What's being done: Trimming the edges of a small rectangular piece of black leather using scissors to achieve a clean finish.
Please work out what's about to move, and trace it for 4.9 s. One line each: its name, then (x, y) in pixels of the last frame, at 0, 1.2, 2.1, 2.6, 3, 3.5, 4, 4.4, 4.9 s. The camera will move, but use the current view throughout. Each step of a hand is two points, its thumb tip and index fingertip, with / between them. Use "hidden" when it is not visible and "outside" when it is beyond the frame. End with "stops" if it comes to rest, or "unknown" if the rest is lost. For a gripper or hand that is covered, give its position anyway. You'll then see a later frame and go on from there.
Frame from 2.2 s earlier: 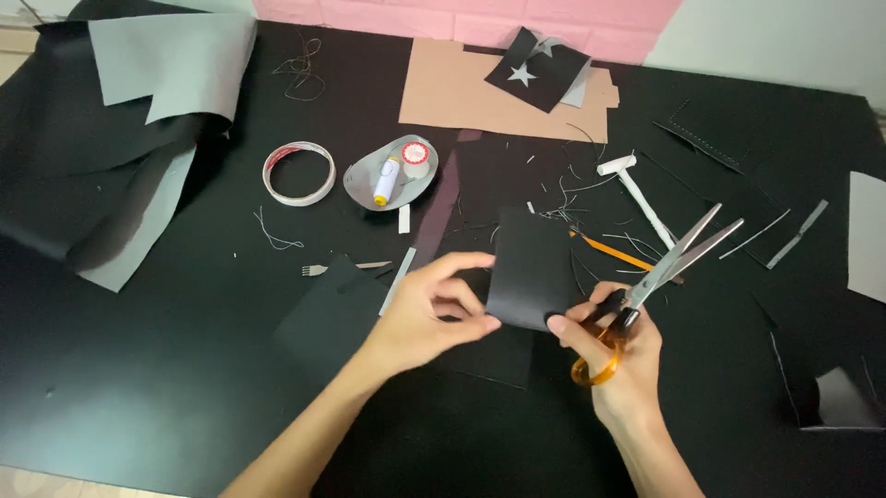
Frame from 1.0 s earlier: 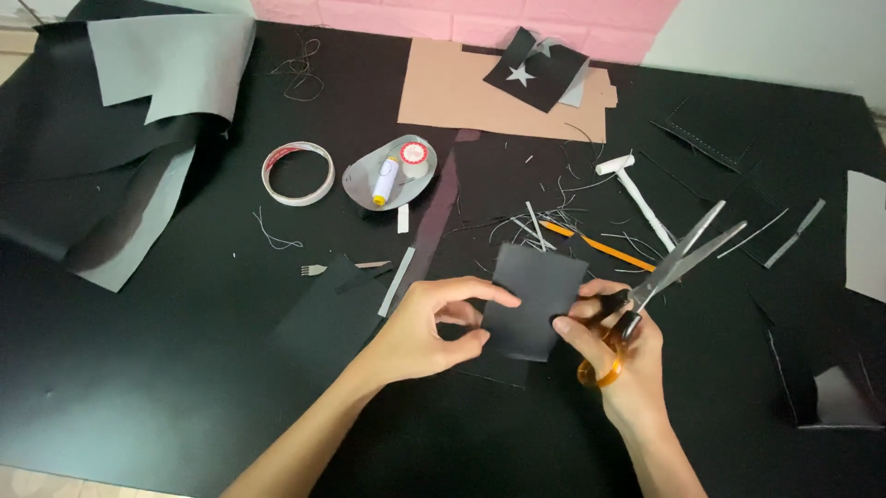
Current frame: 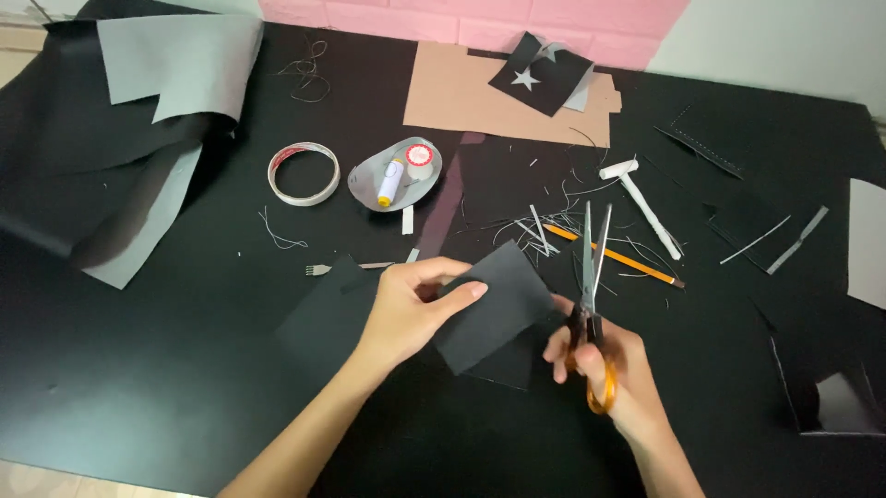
small black leather rectangle: (489, 306) (478, 316) (476, 320) (475, 321) (476, 323) (479, 329) (481, 338) (482, 338) (486, 348)
scissors with orange and black handles: (588, 303) (561, 372) stops
left hand: (482, 288)/(482, 281) (475, 305)/(479, 267) (476, 311)/(482, 266) (476, 310)/(482, 268) (476, 311)/(483, 267) (481, 319)/(491, 277) (485, 327)/(497, 285) (487, 326)/(498, 285) (492, 332)/(505, 296)
right hand: (579, 350)/(550, 300) (551, 432)/(558, 402) (555, 443)/(552, 408) (546, 435)/(550, 405) (544, 433)/(552, 404) (536, 428)/(541, 401) (534, 425)/(542, 399) stops

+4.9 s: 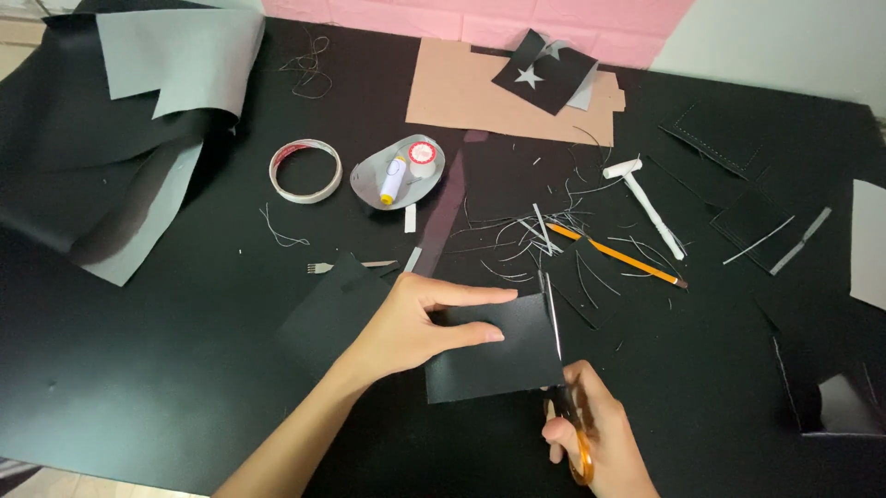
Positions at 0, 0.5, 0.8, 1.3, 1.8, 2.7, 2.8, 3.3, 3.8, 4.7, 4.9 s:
small black leather rectangle: (491, 349) (492, 348) (495, 351) (503, 313) (500, 308) (497, 353) (495, 360) (493, 359) (498, 339) (479, 269) (497, 292)
scissors with orange and black handles: (562, 373) (562, 373) (570, 369) (613, 296) (612, 274) (582, 299) (578, 301) (584, 299) (619, 290) (617, 276) (618, 276)
left hand: (497, 333)/(510, 296) (499, 333)/(512, 295) (499, 336)/(513, 297) (492, 296)/(479, 289) (488, 290)/(461, 300) (515, 339)/(523, 323) (519, 337)/(526, 333) (510, 326)/(513, 327) (477, 278)/(475, 283) (457, 303)/(462, 246) (474, 314)/(484, 275)
right hand: (544, 422)/(547, 396) (543, 413)/(548, 395) (536, 397)/(558, 398) (562, 320)/(559, 305) (600, 311)/(570, 286) (524, 343)/(548, 310) (522, 346)/(544, 315) (529, 344)/(550, 310) (558, 328)/(573, 297) (641, 319)/(667, 279) (602, 302)/(601, 280)

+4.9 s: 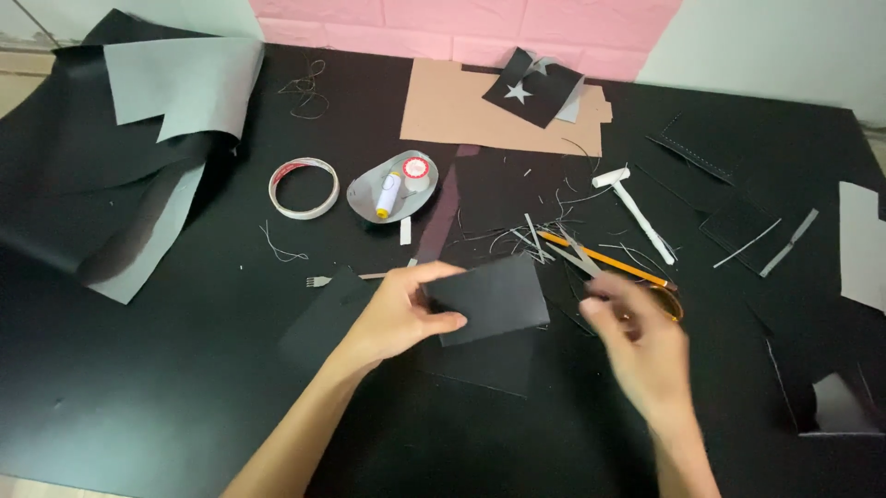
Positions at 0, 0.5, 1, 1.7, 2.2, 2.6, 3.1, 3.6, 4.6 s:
small black leather rectangle: (487, 299) (515, 280) (489, 278) (477, 278) (453, 252) (445, 252) (444, 260) (435, 261) (435, 264)
scissors with orange and black handles: (604, 279) (604, 279) (604, 279) (597, 287) (586, 318) (510, 353) (505, 353) (500, 354) (499, 348)
left hand: (465, 320)/(474, 282) (456, 279)/(485, 268) (471, 293)/(476, 286) (449, 278)/(462, 263) (454, 283)/(454, 244) (471, 298)/(449, 243) (475, 304)/(459, 245) (480, 306)/(467, 263) (482, 313)/(470, 264)
right hand: (590, 305)/(589, 284) (559, 313)/(561, 301) (568, 305)/(559, 293) (617, 326)/(622, 296) (567, 365)/(542, 335) (497, 408)/(490, 393) (486, 409)/(488, 386) (469, 419)/(486, 382) (466, 415)/(495, 372)

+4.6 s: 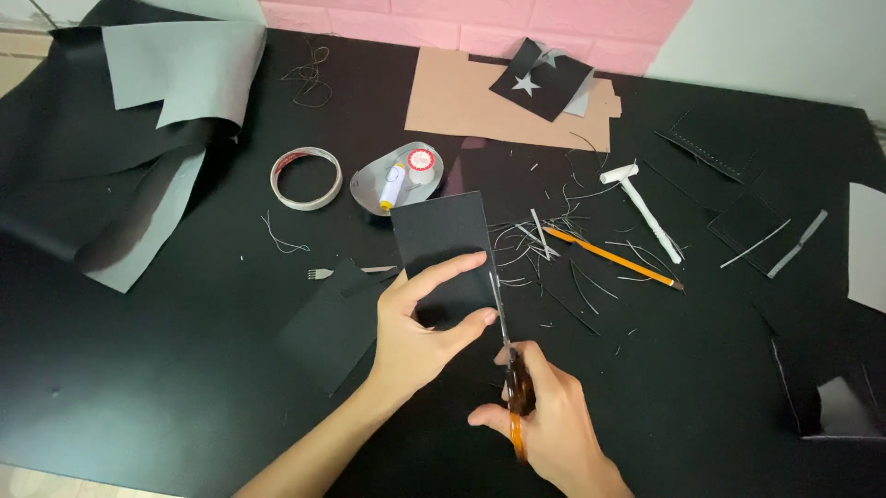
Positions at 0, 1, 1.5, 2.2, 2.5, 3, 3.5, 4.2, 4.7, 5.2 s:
small black leather rectangle: (444, 259) (444, 258) (443, 258) (441, 260) (453, 277) (455, 279) (465, 288) (467, 288) (478, 297) (478, 299)
scissors with orange and black handles: (505, 346) (508, 350) (509, 350) (508, 348) (513, 346) (514, 349) (519, 349) (521, 349) (527, 350) (528, 352)
left hand: (492, 310)/(480, 260) (495, 310)/(480, 258) (495, 309)/(478, 256) (477, 290)/(473, 260) (490, 306)/(483, 254) (492, 310)/(482, 252) (498, 320)/(495, 259) (500, 324)/(492, 251) (506, 329)/(502, 260) (507, 332)/(503, 261)
right hand: (470, 412)/(500, 370) (477, 411)/(502, 382) (477, 408)/(502, 383) (477, 406)/(503, 381) (482, 403)/(503, 377) (484, 406)/(506, 383) (489, 402)/(504, 375) (493, 398)/(504, 381) (501, 390)/(502, 369) (514, 402)/(500, 378)

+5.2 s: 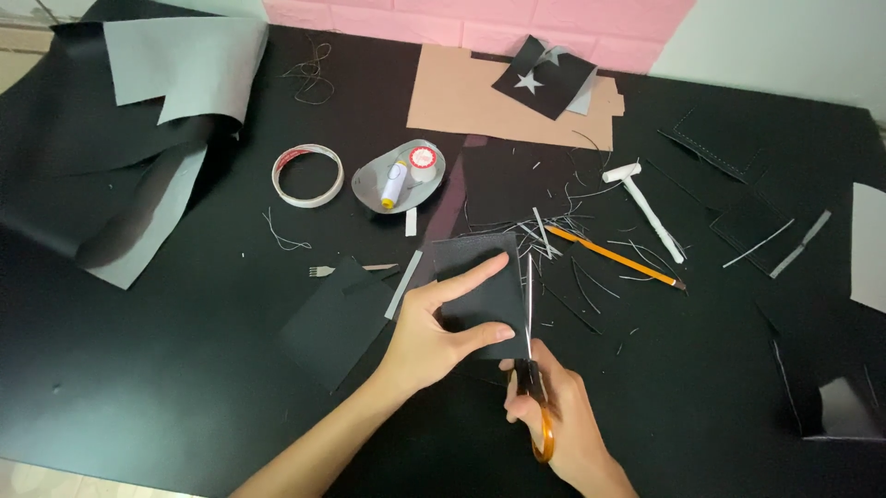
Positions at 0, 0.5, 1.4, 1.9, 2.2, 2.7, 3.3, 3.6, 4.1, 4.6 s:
small black leather rectangle: (480, 297) (480, 297) (481, 298) (482, 298) (489, 305) (487, 304) (502, 333) (502, 349) (493, 370) (480, 352)
scissors with orange and black handles: (530, 351) (528, 351) (530, 353) (531, 348) (546, 338) (583, 326) (613, 318) (600, 321) (592, 320) (575, 320)
left hand: (510, 332)/(505, 260) (508, 328)/(504, 257) (511, 331)/(508, 261) (510, 332)/(506, 260) (516, 341)/(509, 259) (514, 338)/(473, 226) (509, 325)/(503, 283) (514, 327)/(508, 320) (521, 355)/(527, 344) (501, 315)/(503, 308)
right hand: (516, 401)/(501, 377) (504, 398)/(506, 377) (504, 393)/(501, 376) (502, 393)/(507, 371) (522, 375)/(517, 339) (521, 365)/(537, 334) (545, 344)/(561, 323) (537, 357)/(557, 332) (532, 355)/(550, 330) (525, 363)/(539, 334)

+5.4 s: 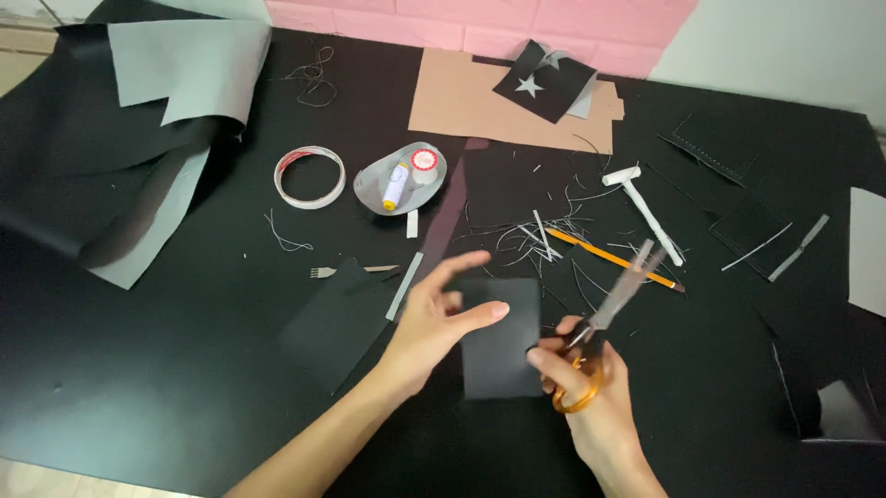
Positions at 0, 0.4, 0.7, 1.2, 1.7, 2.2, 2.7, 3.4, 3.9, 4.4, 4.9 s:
small black leather rectangle: (501, 338) (512, 321) (526, 325) (556, 292) (528, 283) (517, 292) (506, 300) (502, 308) (511, 321) (506, 287) (443, 250)
scissors with orange and black handles: (601, 320) (618, 313) (629, 323) (660, 329) (657, 325) (642, 321) (623, 319) (614, 320) (638, 316) (613, 313) (514, 350)
left hand: (505, 311)/(492, 258) (511, 327)/(512, 315) (519, 341)/(518, 296) (508, 311)/(518, 325) (500, 307)/(453, 322) (518, 328)/(519, 304) (514, 330)/(438, 306) (525, 350)/(507, 327) (524, 367)/(511, 343) (520, 339)/(514, 308) (476, 297)/(464, 283)
right hand: (535, 355)/(558, 332) (558, 336)/(571, 316) (558, 339)/(578, 328) (584, 333)/(612, 320) (588, 337)/(604, 313) (567, 338)/(585, 318) (551, 344)/(570, 320) (545, 344)/(563, 322) (574, 335)/(591, 315) (547, 344)/(563, 316) (497, 406)/(492, 382)

